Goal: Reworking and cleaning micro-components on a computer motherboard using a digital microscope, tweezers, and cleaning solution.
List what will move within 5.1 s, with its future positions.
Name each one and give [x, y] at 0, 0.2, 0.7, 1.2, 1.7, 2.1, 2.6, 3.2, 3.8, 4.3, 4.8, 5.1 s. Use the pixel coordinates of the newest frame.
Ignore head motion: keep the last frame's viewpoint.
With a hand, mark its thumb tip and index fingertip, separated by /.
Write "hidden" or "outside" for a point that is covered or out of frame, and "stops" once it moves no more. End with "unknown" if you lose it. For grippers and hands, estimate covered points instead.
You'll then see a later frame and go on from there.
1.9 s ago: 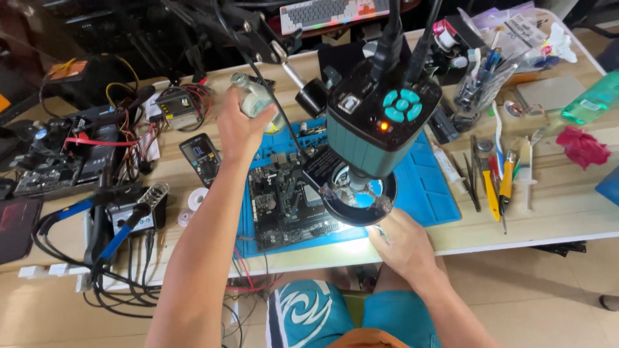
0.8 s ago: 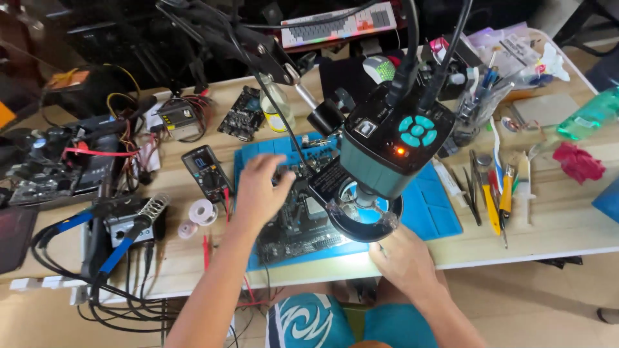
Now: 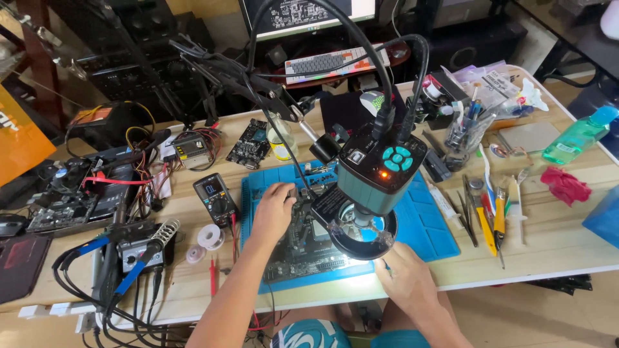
left hand: [292, 199]/[292, 185] [294, 198]/[295, 185] [295, 199]/[294, 183] [294, 199]/[294, 184] [295, 198]/[293, 185] [299, 207]/[293, 186] [328, 265]/[323, 247] [334, 270]/[325, 250] [333, 270]/[325, 251] [332, 270]/[325, 254] [323, 267]/[325, 260] [322, 266]/[323, 258]
right hand: [384, 258]/[385, 265] [384, 256]/[390, 269] [379, 252]/[381, 258] [380, 255]/[384, 256] [377, 258]/[377, 255] [381, 255]/[381, 252] [380, 262]/[382, 269] [378, 257]/[383, 271] [386, 260]/[391, 273] [377, 258]/[380, 253] [374, 259]/[371, 249] [372, 257]/[370, 249]

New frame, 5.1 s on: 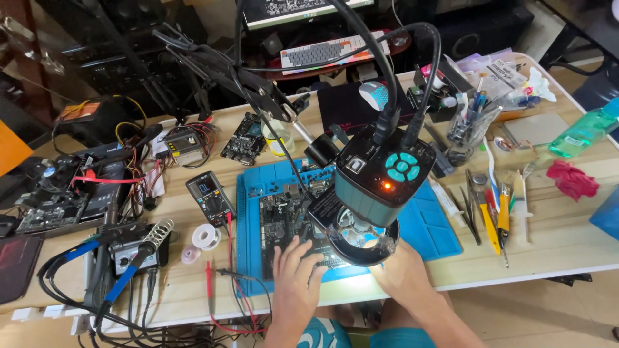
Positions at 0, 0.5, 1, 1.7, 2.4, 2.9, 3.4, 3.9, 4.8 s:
right hand: [373, 256]/[370, 247] [377, 263]/[381, 262] [374, 267]/[382, 270] [370, 259]/[367, 260] [378, 259]/[378, 264] [374, 260]/[374, 262] [370, 261]/[373, 267] [374, 263]/[381, 271] [366, 259]/[364, 259]

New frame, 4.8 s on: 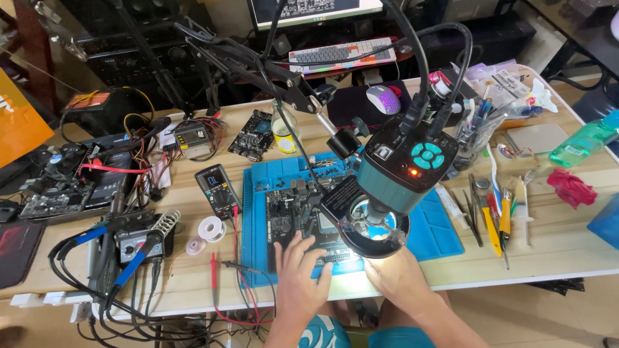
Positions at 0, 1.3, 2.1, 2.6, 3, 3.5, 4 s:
right hand: [370, 256]/[368, 256] [379, 259]/[377, 250] [366, 249]/[362, 238] [372, 254]/[371, 256] [378, 255]/[383, 255] [372, 252]/[376, 260] [382, 259]/[385, 266]

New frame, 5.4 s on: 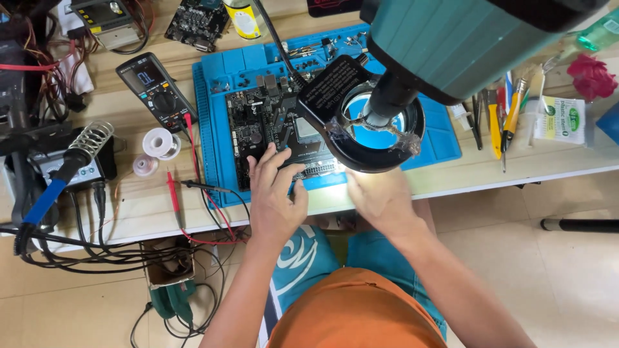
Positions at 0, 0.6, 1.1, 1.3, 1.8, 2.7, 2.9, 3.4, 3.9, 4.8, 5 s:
left hand: [297, 181]/[302, 168] [324, 187]/[317, 166] [324, 186]/[315, 166] [324, 187]/[317, 165] [308, 176]/[311, 167] stops
right hand: [353, 167]/[355, 179] [364, 159]/[368, 165] [357, 160]/[364, 155] [358, 161]/[366, 152] [375, 169]/[380, 169] [366, 175]/[366, 168] [363, 175]/[363, 168] [363, 166]/[359, 159] [350, 161]/[346, 151] [361, 159]/[360, 155] [358, 165]/[356, 160]

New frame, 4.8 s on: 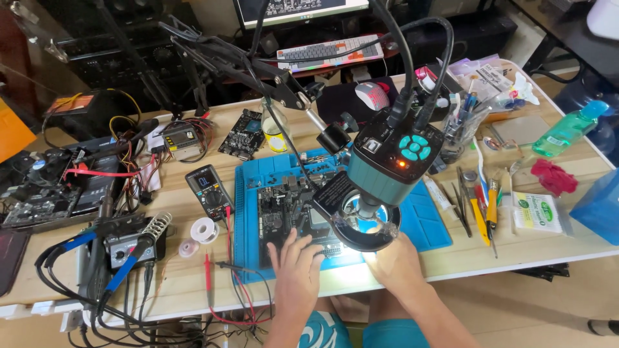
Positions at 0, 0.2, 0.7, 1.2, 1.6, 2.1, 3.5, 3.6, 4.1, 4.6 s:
right hand: [366, 243]/[365, 240] [364, 247]/[362, 243] [370, 252]/[370, 249] [370, 253]/[368, 239] [368, 249]/[365, 235] [367, 251]/[366, 246] [358, 249]/[360, 252] [353, 249]/[354, 248] [356, 250]/[355, 244] [368, 254]/[379, 261]

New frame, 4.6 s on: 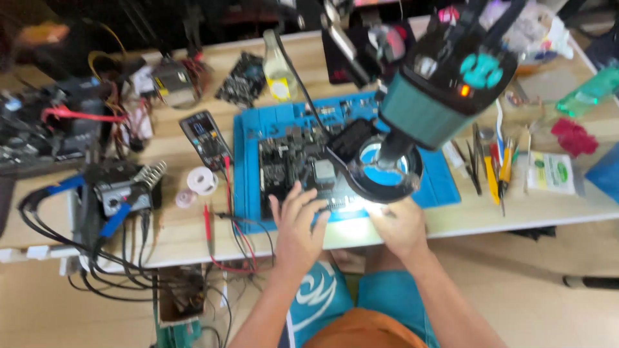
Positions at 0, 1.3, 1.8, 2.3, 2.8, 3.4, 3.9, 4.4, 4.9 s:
clear glass bottle with yellow label: [279, 72] [279, 72] [279, 72] [279, 72] [279, 72] [279, 72] [275, 69] [262, 66] [248, 169]
cotton swab: hidden [369, 209] [369, 213] [371, 211] [379, 216] hidden hidden hidden [399, 207]
left hand: [327, 212]/[325, 204] [351, 211]/[355, 213] [363, 213]/[361, 207] [368, 212]/[365, 211] [375, 220]/[371, 221] [315, 142]/[309, 134] [298, 78]/[265, 56] [283, 68]/[251, 60] [266, 183]/[236, 147]
right hand: [373, 209]/[384, 216] [375, 209]/[383, 216] [374, 208]/[381, 218] [382, 209]/[377, 223] [384, 208]/[388, 230] [391, 202]/[388, 214] [384, 193]/[385, 204] [387, 192]/[383, 204] [381, 204]/[384, 207]

